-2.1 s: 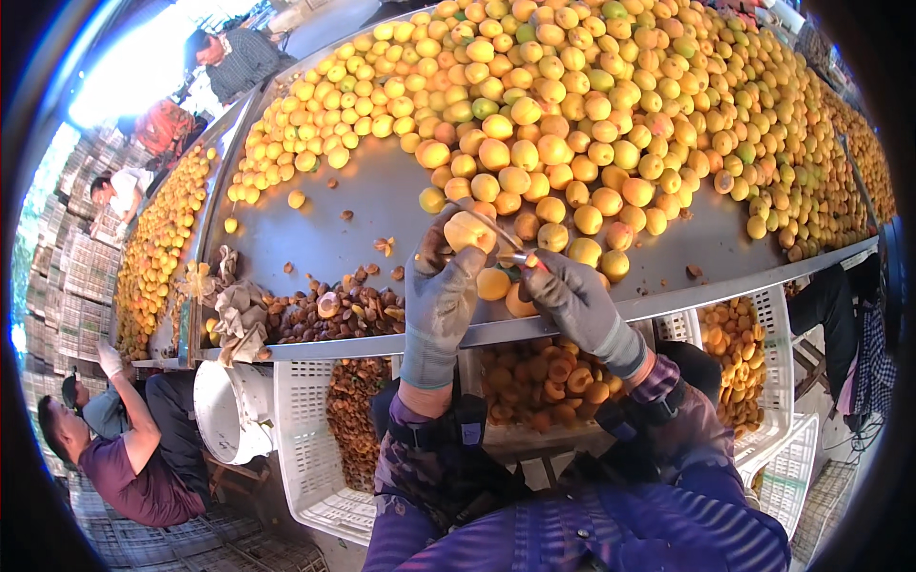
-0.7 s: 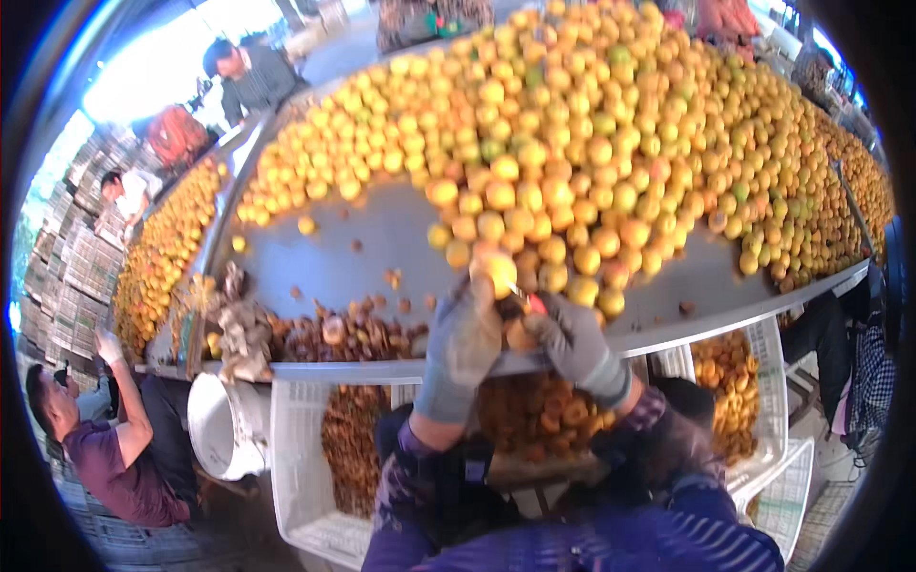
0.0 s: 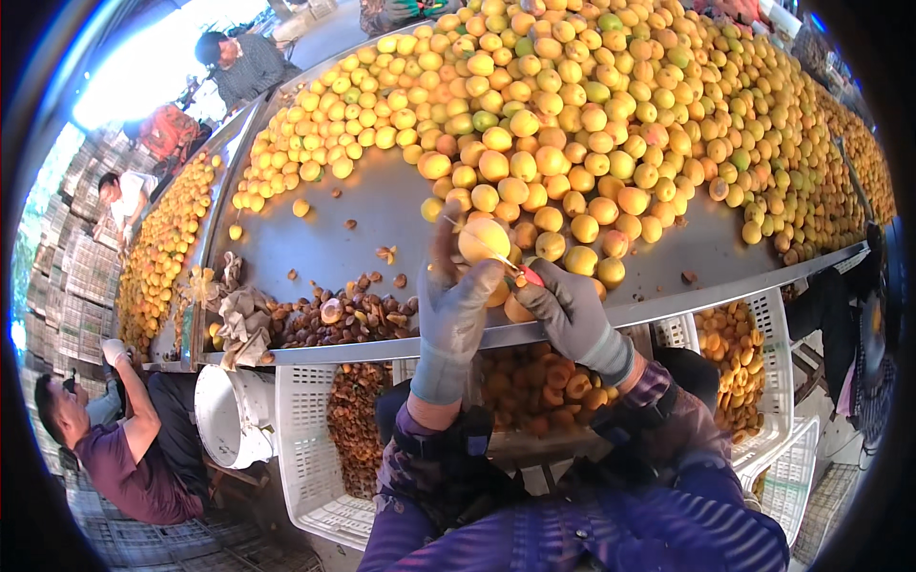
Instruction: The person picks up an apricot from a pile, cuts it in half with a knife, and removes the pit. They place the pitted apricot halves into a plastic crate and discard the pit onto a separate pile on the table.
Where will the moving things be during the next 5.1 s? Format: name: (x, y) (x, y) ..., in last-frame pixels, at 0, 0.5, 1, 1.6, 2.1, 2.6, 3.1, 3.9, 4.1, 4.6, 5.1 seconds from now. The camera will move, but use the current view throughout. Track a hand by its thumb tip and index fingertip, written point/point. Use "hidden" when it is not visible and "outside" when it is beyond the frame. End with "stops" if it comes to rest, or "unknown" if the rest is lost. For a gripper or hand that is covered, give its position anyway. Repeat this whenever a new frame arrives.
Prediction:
red-handled pitting knife: (521, 272) (523, 277) (523, 273) (512, 276) (511, 274) (576, 225) (575, 244) (580, 222) (589, 224) (596, 188) (571, 219)
apricot: (484, 243) (484, 248) (489, 245) (484, 248) (481, 246) (549, 263) (544, 263) (504, 251) (510, 261) (529, 274) (538, 261)
left hand: (497, 260)/(477, 213) (498, 263)/(471, 213) (485, 252)/(481, 213) (477, 248)/(477, 218) (469, 250)/(467, 221) (560, 276)/(549, 238) (544, 271)/(548, 254) (472, 230)/(518, 220) (494, 246)/(513, 229) (526, 263)/(531, 241) (544, 273)/(533, 238)
right hand: (521, 291)/(524, 293) (522, 298)/(530, 297) (521, 291)/(534, 291) (514, 296)/(528, 296) (521, 296)/(518, 299) (567, 252)/(558, 231) (559, 260)/(557, 261) (576, 242)/(559, 241) (575, 243)/(575, 245) (590, 216)/(566, 212) (566, 246)/(548, 237)

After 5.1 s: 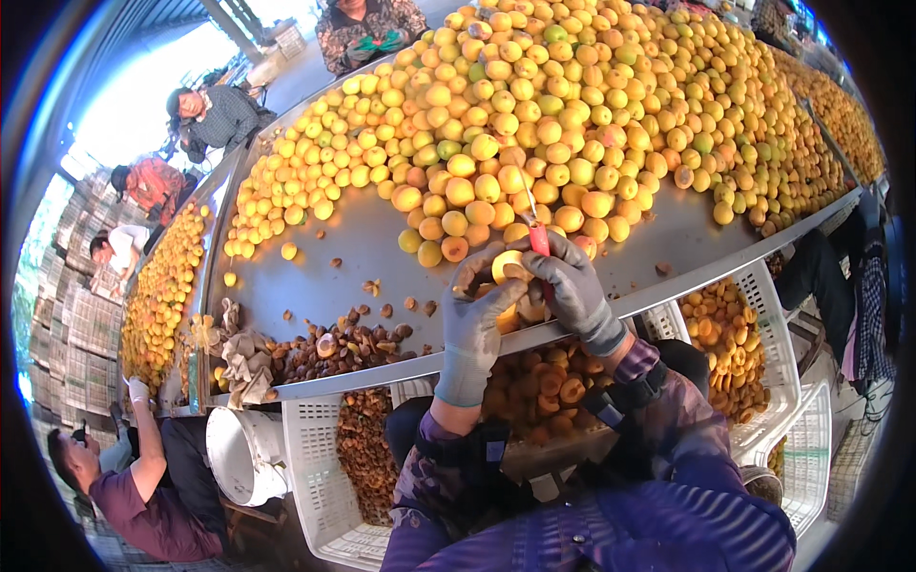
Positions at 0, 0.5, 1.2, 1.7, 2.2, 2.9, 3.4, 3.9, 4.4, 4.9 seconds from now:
red-handled pitting knife: (535, 226) (619, 195) (630, 211) (619, 192) (617, 210) (607, 222) (600, 220) (516, 247) (515, 247) (530, 243)
apricot: (510, 269) (525, 283) (540, 285) (539, 273) (535, 284) (466, 278) (455, 280) (491, 286) (496, 289) (489, 290)
left hand: (516, 279)/(504, 249) (527, 290)/(521, 251) (546, 302)/(537, 260) (553, 289)/(538, 246) (525, 274)/(526, 255) (440, 259)/(453, 249) (437, 261)/(430, 246) (471, 261)/(470, 248) (474, 265)/(473, 262) (444, 264)/(439, 253)
right hand: (533, 252)/(517, 245) (605, 198)/(577, 219) (611, 213)/(581, 234) (620, 183)/(590, 209) (633, 189)/(596, 207) (613, 203)/(585, 225) (600, 204)/(575, 227) (509, 256)/(506, 260) (504, 276)/(506, 264) (512, 268)/(511, 260)

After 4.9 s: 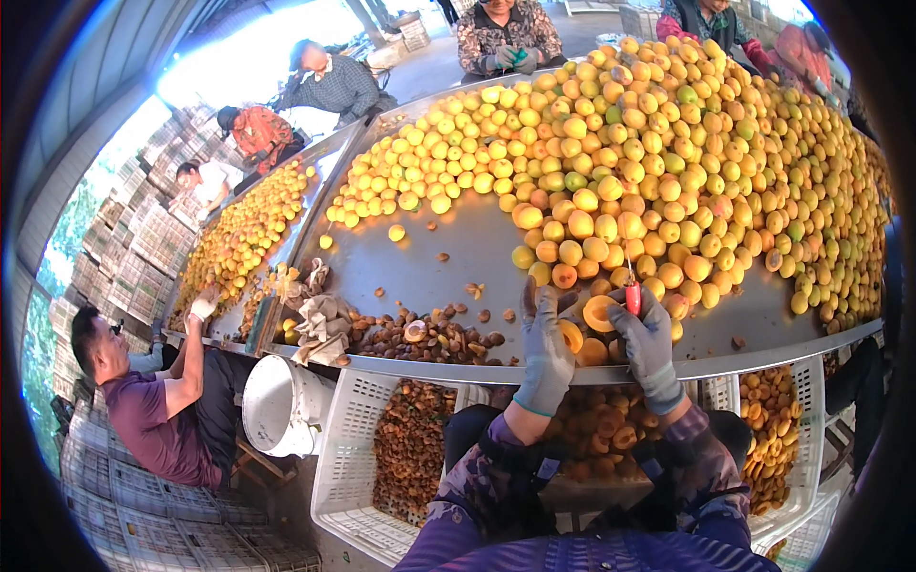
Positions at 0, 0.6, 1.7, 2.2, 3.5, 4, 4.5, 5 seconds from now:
red-handled pitting knife: (633, 290) (615, 298) (658, 279) (643, 276) (654, 380) (734, 455) outside outside
apricot: hidden hidden (568, 336) (556, 287) (633, 354) (728, 446) (751, 566) outside
left hand: (550, 290)/(546, 278) (586, 306)/(591, 294) (572, 346)/(574, 317) (540, 283)/(560, 268) (620, 362)/(632, 326) (717, 466)/(740, 411) outside/(763, 551) outside/(763, 564)
right hand: (611, 310)/(612, 302) (608, 318)/(609, 310) (654, 285)/(638, 286) (641, 284)/(626, 292) (646, 404)/(662, 390) (721, 477)/(741, 462) outside outside

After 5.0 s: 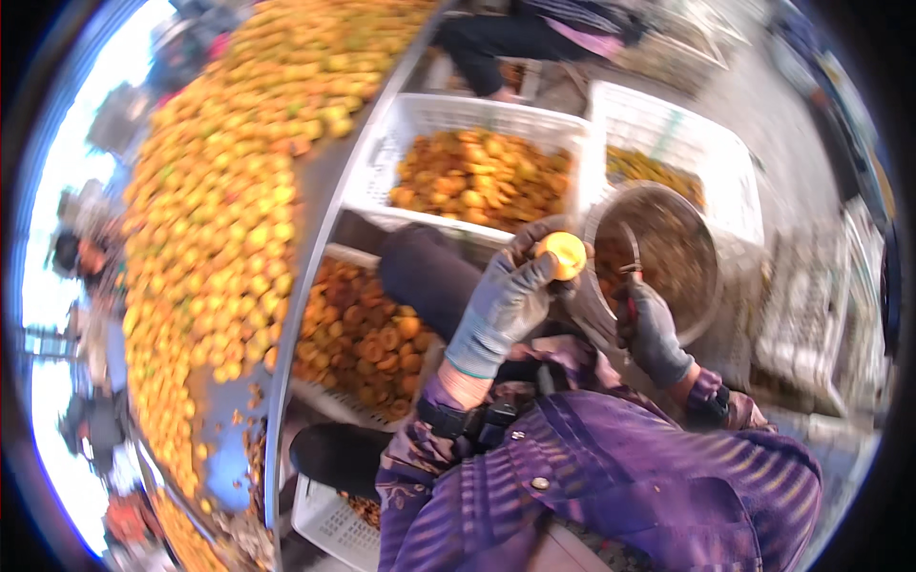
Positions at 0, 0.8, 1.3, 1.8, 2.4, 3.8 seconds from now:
red-handled pitting knife: (634, 272) (203, 338) (216, 361) (229, 351) (227, 360) (245, 372)
apricot: (560, 256) (205, 363) (221, 376) (233, 365) (219, 384) (220, 386)
left hand: (552, 260)/(565, 224) (199, 382)/(196, 346) (213, 385)/(213, 359) (226, 371)/(226, 357) (207, 404)/(211, 375) (227, 379)/(208, 371)
right hand: (638, 279)/(622, 299) (205, 336)/(232, 353) (217, 362)/(235, 371) (234, 359)/(241, 360) (229, 360)/(249, 367) (248, 379)/(260, 370)

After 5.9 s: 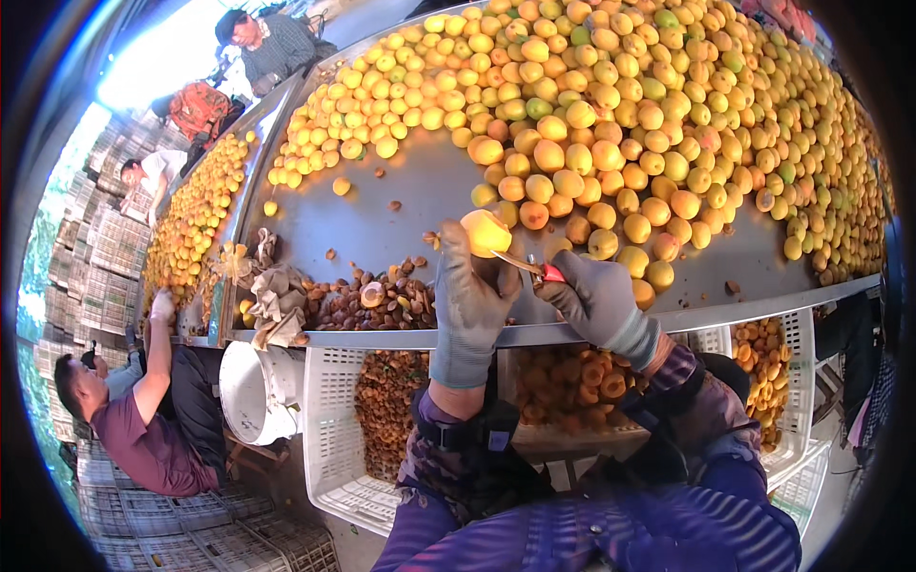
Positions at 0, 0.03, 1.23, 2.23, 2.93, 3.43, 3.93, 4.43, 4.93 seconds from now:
red-handled pitting knife: (537, 269) (537, 268) (566, 225) (562, 245) (571, 346) (712, 189) (708, 210) (690, 201) (663, 176)
apricot: (484, 235) (484, 234) (503, 242) (555, 265) (522, 237) (582, 267) (595, 275) (601, 286) (587, 267)
left hand: (440, 223)/(492, 214) (438, 221)/(489, 211) (482, 224)/(509, 218) (520, 232)/(561, 243) (498, 231)/(529, 210) (587, 282)/(595, 231) (610, 296)/(612, 246) (615, 312)/(608, 244) (608, 291)/(584, 229)
right hand: (539, 290)/(562, 280) (538, 291)/(562, 281) (557, 275)/(558, 239) (547, 285)/(568, 243) (589, 372)/(572, 347) (684, 209)/(660, 215) (676, 216)/(645, 217) (682, 209)/(644, 225) (665, 173)/(629, 199)

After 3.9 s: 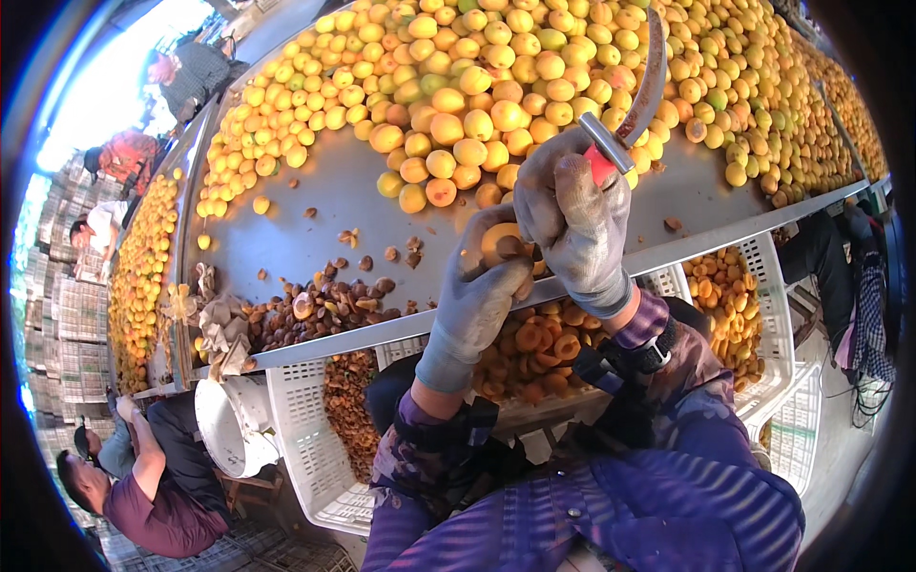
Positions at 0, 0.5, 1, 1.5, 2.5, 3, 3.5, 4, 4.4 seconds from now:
red-handled pitting knife: (607, 150) (589, 145) (563, 126) (582, 156) (596, 135) (515, 164) (461, 219) (461, 227) (458, 217)
apricot: hidden (469, 236) (469, 236) (469, 236) (471, 227) (437, 210) (427, 218) stops
left hand: (524, 265)/(519, 211) (537, 280)/(517, 210) (525, 260)/(492, 200) (525, 265)/(505, 212) (467, 236)/(460, 205) (415, 213)/(435, 190) (417, 229)/(424, 187) (412, 227)/(429, 197) (418, 218)/(428, 201)
right hand: (565, 165)/(534, 174) (580, 155)/(541, 183) (564, 122)/(529, 158) (582, 143)/(549, 179) (592, 127)/(559, 152) (532, 169)/(501, 202) (483, 229)/(464, 264) (465, 248)/(448, 244) (456, 239)/(439, 227)

